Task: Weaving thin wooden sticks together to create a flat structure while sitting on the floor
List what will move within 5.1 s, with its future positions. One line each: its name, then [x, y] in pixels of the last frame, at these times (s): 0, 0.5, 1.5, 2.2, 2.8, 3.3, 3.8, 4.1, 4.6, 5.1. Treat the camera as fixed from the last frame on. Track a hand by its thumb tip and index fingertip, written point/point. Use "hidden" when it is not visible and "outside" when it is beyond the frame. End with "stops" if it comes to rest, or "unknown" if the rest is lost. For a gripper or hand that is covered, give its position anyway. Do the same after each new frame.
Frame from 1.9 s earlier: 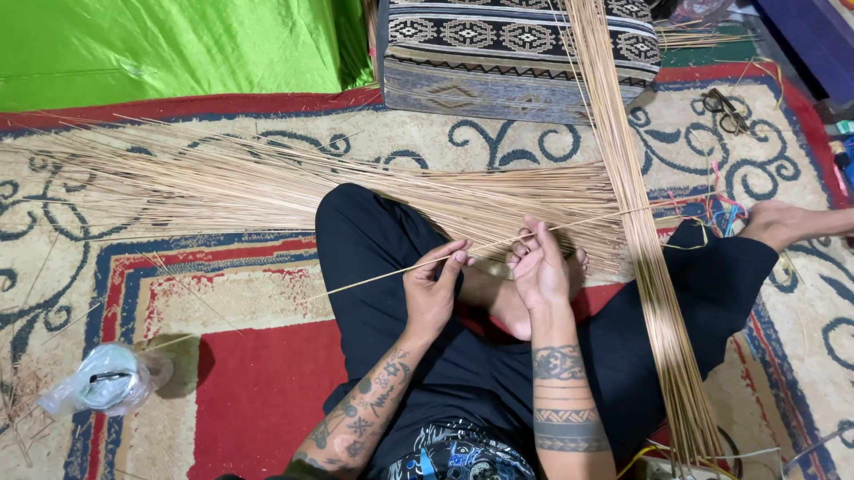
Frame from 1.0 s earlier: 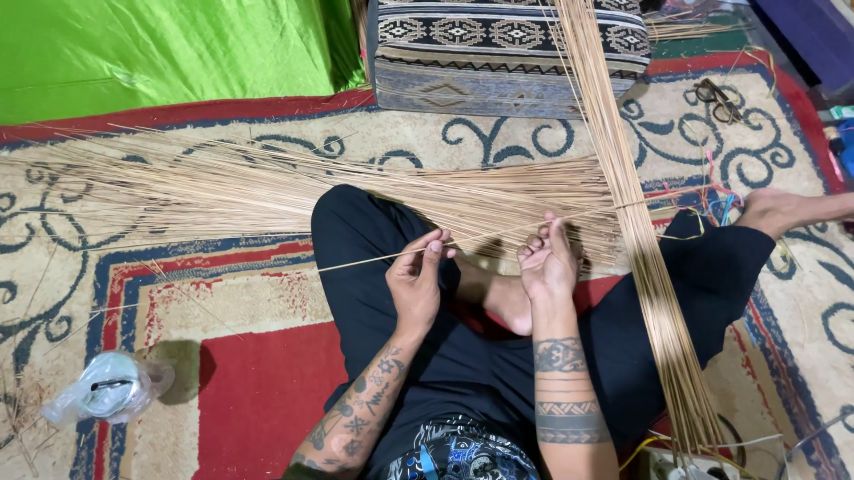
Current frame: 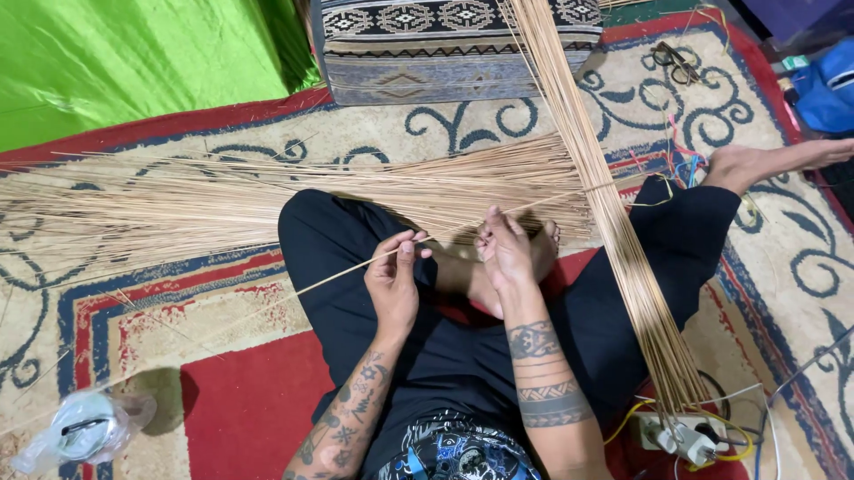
thin wooden stick: [360, 265] [363, 266] [335, 236] [322, 232] [325, 223] [405, 161] [524, 47] hidden hidden hidden
narrow bundle of wooden sticks: [580, 140] [580, 140] [580, 140] [580, 140] [580, 140] [580, 140] [580, 140] [580, 140] [574, 92] [553, 60]
left hand: [407, 242]/[412, 232] [407, 243]/[415, 236] [302, 228]/[309, 224] [257, 228]/[261, 223] [289, 203]/[291, 209] [349, 133]/[363, 122] [434, 150]/[439, 152] [438, 193]/[441, 189] [461, 207]/[466, 206] [613, 190]/[600, 187]
right hand: [492, 207]/[487, 217] [505, 203]/[494, 200] [569, 199]/[555, 200] [558, 204]/[571, 201] [447, 245]/[437, 240] [461, 193]/[437, 169] [546, 109]/[542, 61] [636, 155]/[630, 120] [579, 179]/[600, 156] [580, 221]/[583, 221]

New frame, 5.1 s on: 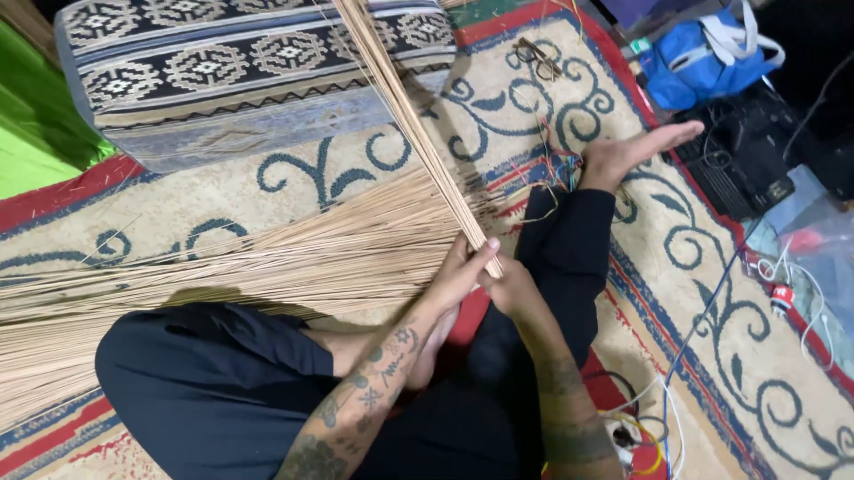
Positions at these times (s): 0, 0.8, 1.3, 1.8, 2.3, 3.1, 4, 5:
narrow bundle of wooden sticks: [400, 107] [332, 119] [442, 115] [467, 147] [497, 194] [441, 153] [365, 161] [361, 185]
left hand: [497, 241]/[485, 228] [366, 423]/[360, 368] [307, 337]/[321, 316] [253, 310]/[290, 293] [252, 297]/[283, 282] [286, 330]/[310, 334] [303, 371]/[345, 368] [287, 343]/[311, 333]
right hand: [473, 266]/[477, 264] [326, 157]/[329, 155] [442, 71]/[438, 77] [415, 165]/[409, 171] [482, 172]/[471, 164] [361, 233]/[362, 232] [344, 224]/[354, 228] [324, 224]/[334, 210]

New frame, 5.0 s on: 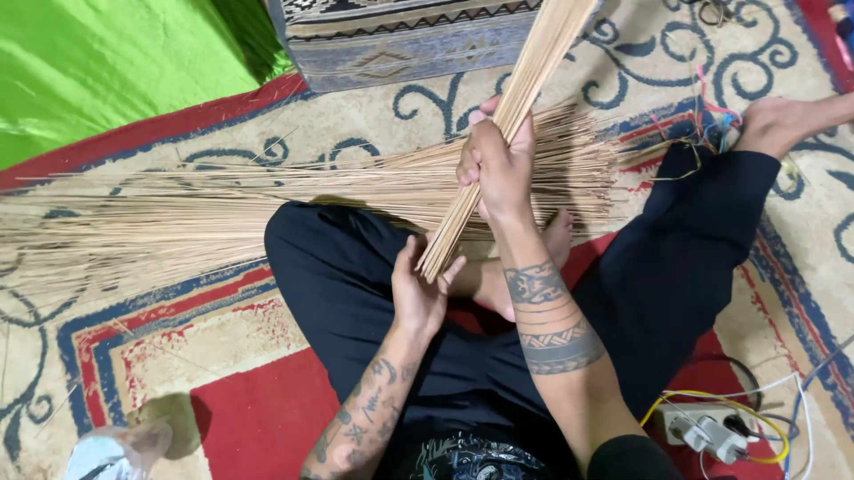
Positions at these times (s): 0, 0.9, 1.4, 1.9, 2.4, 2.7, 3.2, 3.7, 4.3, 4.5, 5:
narrow bundle of wooden sticks: [534, 67] [617, 92] [611, 90] [622, 83] [573, 84] [641, 87] [655, 81] [600, 83] [635, 88] [651, 67] [590, 33]
left hand: [414, 239]/[432, 238] [420, 228]/[431, 220] [429, 220]/[453, 215] [440, 226]/[456, 221] [438, 231]/[451, 239] [430, 222]/[443, 230] [425, 223]/[435, 233] [450, 242]/[456, 250] [467, 242]/[485, 247] [477, 238]/[499, 248] [450, 214]/[455, 214]
right hand: [477, 120]/[487, 108] [524, 123]/[526, 107] [490, 154]/[491, 139] [508, 157]/[504, 120] [497, 165]/[498, 121] [526, 151]/[510, 149] [555, 138]/[531, 160] [524, 140]/[529, 127] [556, 128]/[583, 106] [590, 112]/[611, 89] [620, 171]/[628, 150]

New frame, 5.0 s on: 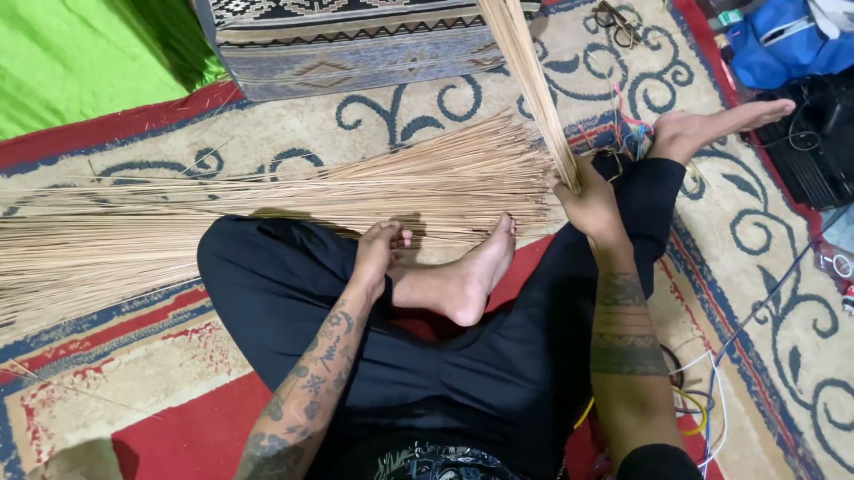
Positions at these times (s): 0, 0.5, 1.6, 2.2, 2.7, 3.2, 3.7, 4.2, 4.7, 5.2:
narrow bundle of wooden sticks: [518, 53] [517, 63] [539, 110] [532, 81] [525, 95] [530, 113] stops
thin wooden stick: hidden hidden hidden hidden hidden hidden [335, 181] [421, 159] [444, 51] [366, 71]
left hand: [397, 226]/[402, 225] [402, 210]/[402, 205] [386, 224]/[388, 220] [392, 227]/[392, 222] [393, 229]/[394, 224] [403, 240]/[407, 236] [261, 176]/[256, 175] [223, 190]/[203, 174] [222, 195]/[180, 170] [248, 199]/[242, 199]
right hand: [552, 180]/[558, 161] [554, 179]/[562, 167] [410, 262]/[418, 239] [558, 194]/[592, 179] [543, 209]/[578, 190] [403, 263]/[398, 238] [449, 231]/[449, 231] [474, 214]/[468, 211] [477, 219]/[469, 216] [467, 222]/[472, 252]

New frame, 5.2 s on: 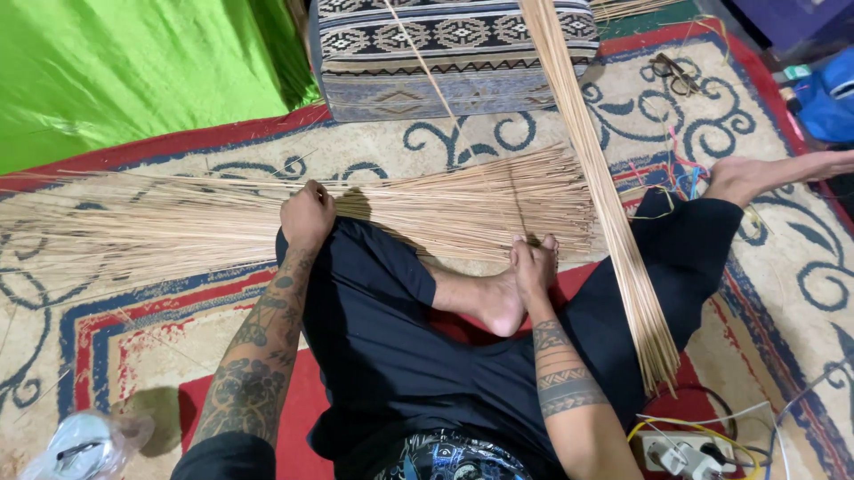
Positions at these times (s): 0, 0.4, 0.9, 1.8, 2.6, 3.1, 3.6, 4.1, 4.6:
thin wooden stick: [440, 96] [527, 64] [553, 91] [565, 81] [561, 73] [644, 128] [661, 138] [663, 134] [626, 158]
left hand: [327, 197]/[321, 197] [467, 274]/[481, 284] [474, 247]/[475, 245] [466, 259]/[474, 264] [463, 260]/[475, 267] [434, 245]/[437, 247] [426, 243]/[433, 245] [428, 247]/[418, 249] [373, 233]/[386, 221]
right hand: [517, 235]/[519, 265] [481, 212]/[478, 200] [503, 194]/[498, 176] [507, 202]/[495, 189] [506, 202]/[501, 184] [493, 209]/[504, 207] [492, 208]/[499, 207] [497, 205]/[499, 196] [466, 220]/[468, 212]

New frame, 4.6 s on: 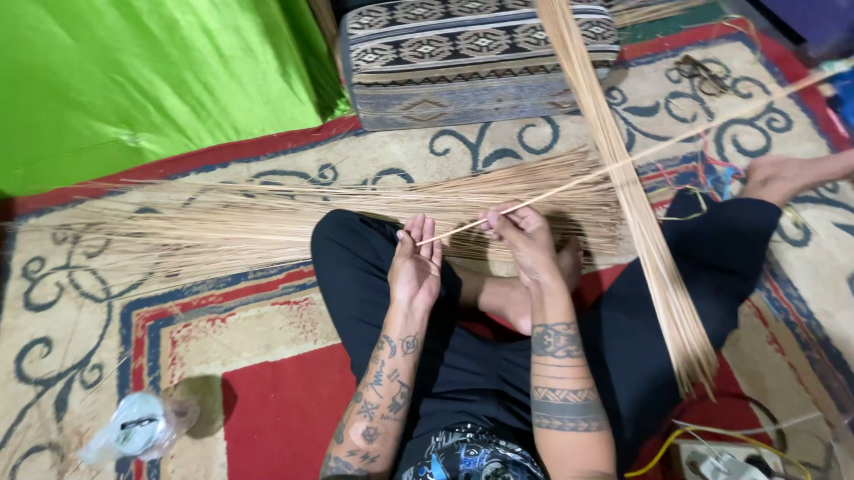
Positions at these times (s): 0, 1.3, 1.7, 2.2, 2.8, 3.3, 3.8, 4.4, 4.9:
thin wooden stick: [647, 152] [532, 214] [580, 247] [548, 239] [546, 239] [520, 232] [504, 229] [473, 214] [446, 226]
left hand: [401, 230]/[413, 219] [315, 222]/[333, 241] [385, 209]/[401, 239] [362, 200]/[371, 229] [319, 210]/[327, 236] [347, 220]/[363, 235] [305, 240]/[330, 222] [445, 214]/[447, 202] [456, 219]/[461, 215]
right hand: [489, 215]/[491, 208] [572, 183]/[565, 182] [543, 211]/[522, 228] [657, 215]/[626, 227] [658, 233]/[627, 247] [571, 203]/[563, 192] [542, 221]/[536, 214] [488, 209]/[483, 206] [494, 213]/[475, 213]

